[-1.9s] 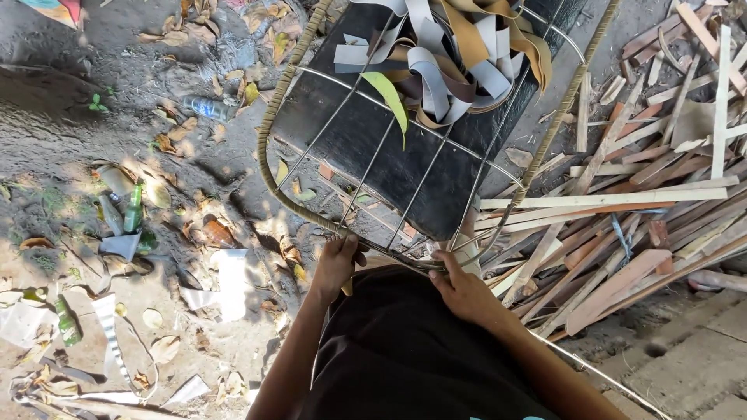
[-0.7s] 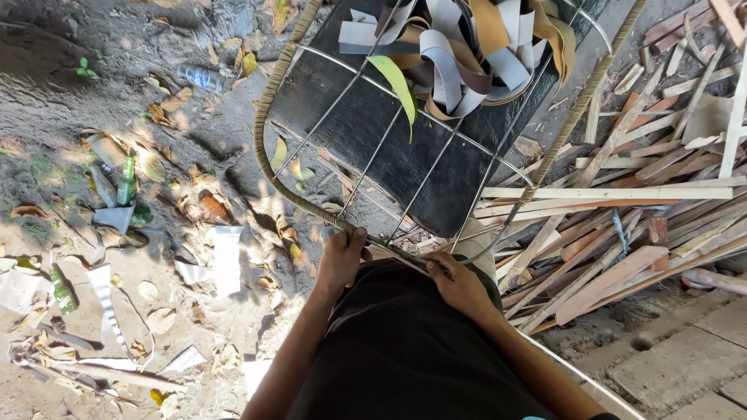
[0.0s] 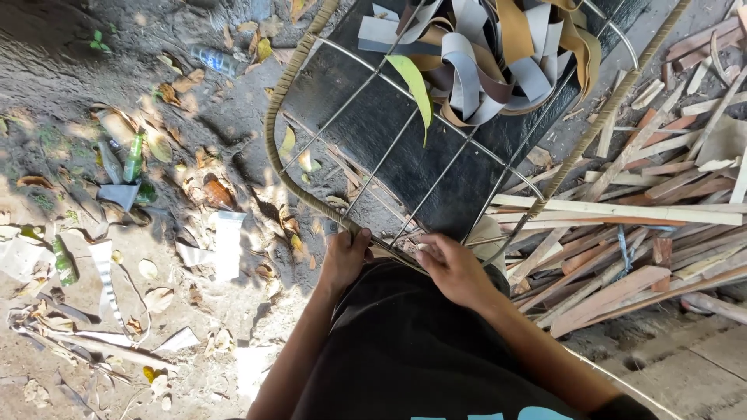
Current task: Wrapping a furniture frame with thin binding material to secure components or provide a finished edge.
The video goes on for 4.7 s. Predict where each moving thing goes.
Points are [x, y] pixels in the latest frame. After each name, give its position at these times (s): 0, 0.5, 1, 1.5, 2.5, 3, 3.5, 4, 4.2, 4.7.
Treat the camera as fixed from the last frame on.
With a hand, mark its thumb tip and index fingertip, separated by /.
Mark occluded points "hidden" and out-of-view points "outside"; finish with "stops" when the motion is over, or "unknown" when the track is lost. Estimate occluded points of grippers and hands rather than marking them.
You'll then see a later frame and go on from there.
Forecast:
tan binding strip: [353, 232] [358, 232] [353, 244] [353, 280] [369, 216] [377, 215] [360, 247] [359, 258] [367, 214] [374, 223]
left hand: [371, 228]/[377, 249] [365, 228]/[372, 250] [359, 257]/[360, 269] [347, 239]/[366, 257] [370, 209]/[358, 207] [372, 229]/[365, 232] [352, 253]/[359, 291] [369, 227]/[367, 240] [371, 214]/[368, 212] [377, 235]/[370, 221]
right hand: [419, 262]/[419, 246] [374, 230]/[371, 234] [371, 234]/[363, 220] [371, 234]/[367, 226] [374, 239]/[362, 229] [371, 239]/[370, 245] [373, 240]/[362, 233] [372, 236]/[373, 240] stops

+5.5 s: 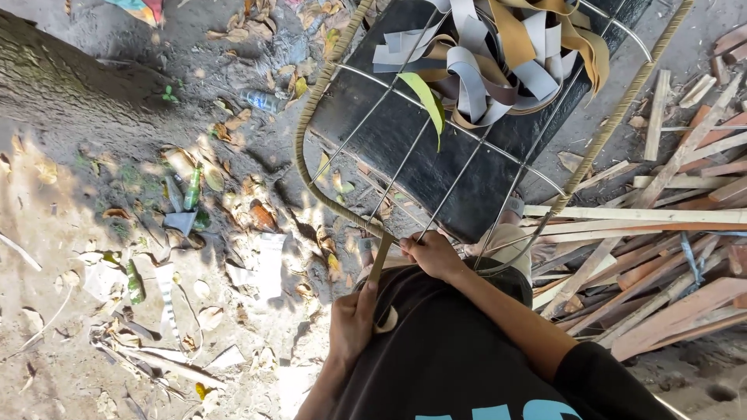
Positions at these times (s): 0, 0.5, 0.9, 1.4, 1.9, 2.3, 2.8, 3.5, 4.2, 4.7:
tan binding strip: [379, 264] [396, 225] [389, 218] [394, 221] [385, 265] [393, 230] [409, 228] [405, 239] [394, 258] [395, 262]
left hand: [375, 283]/[362, 318] [406, 223]/[400, 233] [369, 233]/[367, 235] [400, 234]/[404, 251] [375, 288]/[374, 320] [407, 232]/[402, 240] [390, 228]/[385, 231] [400, 235]/[402, 253] [396, 260]/[387, 292] [405, 274]/[399, 296]
right hand: [401, 241]/[408, 262] [401, 241]/[398, 244] [403, 242]/[396, 240] [408, 248]/[405, 247] [402, 242]/[418, 266] [406, 242]/[410, 262] [409, 252]/[406, 245] [415, 257]/[408, 248] [417, 252]/[409, 251] [414, 249]/[409, 254]

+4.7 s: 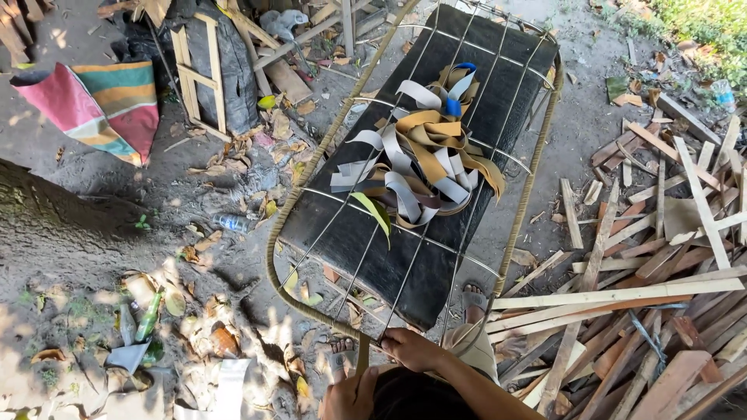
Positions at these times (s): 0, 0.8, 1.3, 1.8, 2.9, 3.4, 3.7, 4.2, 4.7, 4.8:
tan binding strip: [363, 356] [373, 331] [373, 332] [373, 340] [368, 354] [378, 334] [379, 336] [380, 349] stops
left hand: [374, 366]/[370, 393] [372, 329]/[374, 337] [353, 340]/[354, 346] [363, 322]/[372, 360] [369, 363]/[368, 369] [369, 333]/[368, 337] [377, 345]/[369, 335] [372, 326]/[380, 349] [374, 345]/[382, 357] [379, 353]/[383, 369]
right hand: [381, 343]/[378, 349] [385, 343]/[385, 350] [383, 347]/[382, 356] [385, 344]/[370, 339] [389, 343]/[391, 359] [389, 351]/[383, 350] [388, 351]/[382, 344] [387, 352]/[379, 342] [389, 350]/[388, 358] [386, 349]/[387, 357]

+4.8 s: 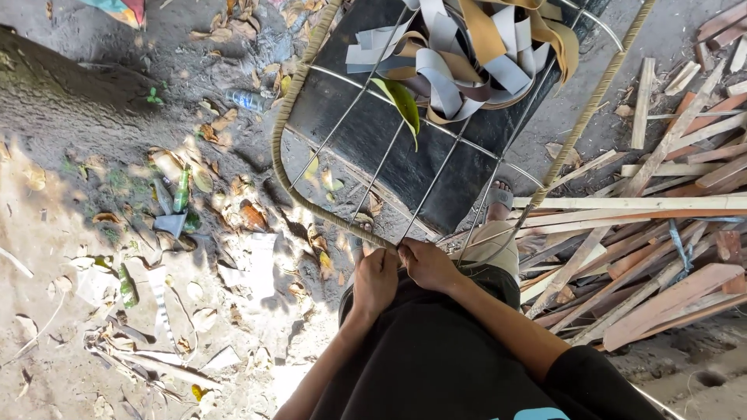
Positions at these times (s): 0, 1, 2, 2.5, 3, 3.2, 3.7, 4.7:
tan binding strip: hidden hidden hidden outside outside [442, 115] [368, 210] [384, 253]
left hand: [392, 254]/[395, 268] [387, 247]/[369, 259] outside [525, 25]/[540, 7] outside [412, 71]/[379, 83] [352, 232]/[366, 212] [383, 262]/[386, 265]
right hand: [399, 250]/[400, 257] [387, 245]/[391, 248] [402, 253]/[392, 243] [404, 249]/[400, 251] [399, 248]/[397, 249] stops

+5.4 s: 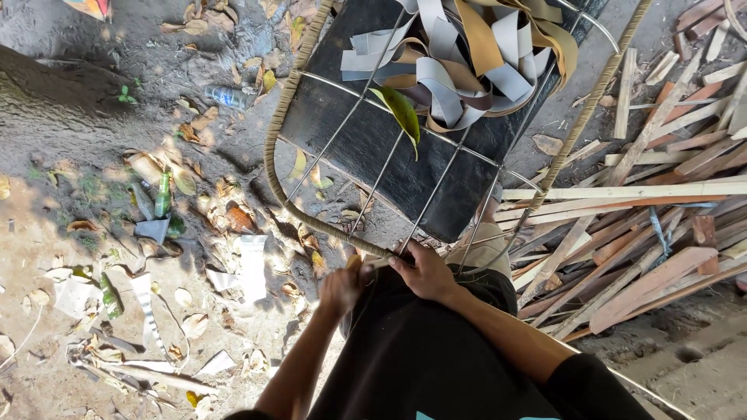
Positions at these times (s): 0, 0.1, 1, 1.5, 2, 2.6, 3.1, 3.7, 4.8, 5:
tan binding strip: [366, 265] [368, 282] [400, 235] [390, 292] [395, 242] [394, 252] [387, 251] [390, 290] [405, 268] [400, 270]
left hand: [373, 270]/[363, 277] [389, 230]/[385, 226] [398, 240]/[394, 242] [380, 314]/[378, 354] [400, 226]/[394, 241] [382, 263]/[380, 264] [385, 254]/[404, 277] [398, 299]/[393, 286] [406, 257]/[424, 279] [411, 270]/[409, 288]
right hand: [396, 263]/[401, 261] [396, 261]/[400, 258] [391, 260]/[391, 255] [391, 261]/[396, 256] [406, 268]/[400, 257] [402, 263]/[403, 265] [411, 258]/[400, 253] [408, 260]/[404, 250] [421, 307]/[426, 295] [409, 337]/[416, 320]

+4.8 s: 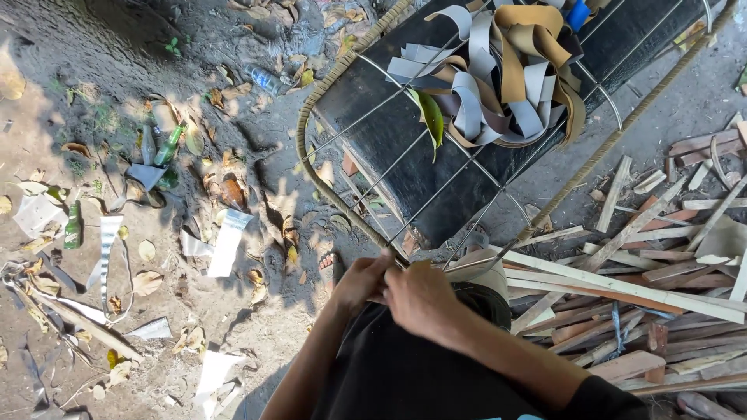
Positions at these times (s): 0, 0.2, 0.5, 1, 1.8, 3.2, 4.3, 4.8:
tan binding strip: [388, 258] [383, 256] [376, 264] [381, 252] [406, 239] [373, 262] [386, 235] [399, 256]
left hand: [392, 249]/[401, 275] [393, 262]/[386, 276] [385, 282]/[374, 282] [378, 248]/[374, 269] [373, 239]/[377, 252] [361, 272]/[363, 290] [379, 258]/[375, 261] [397, 255]/[393, 272]
right hand: [392, 296]/[399, 288] [374, 319]/[384, 306] [393, 257]/[395, 239] [380, 253]/[388, 251] [406, 261]/[412, 264] [395, 257]/[395, 250] [406, 250]/[412, 257] [401, 288]/[405, 289]

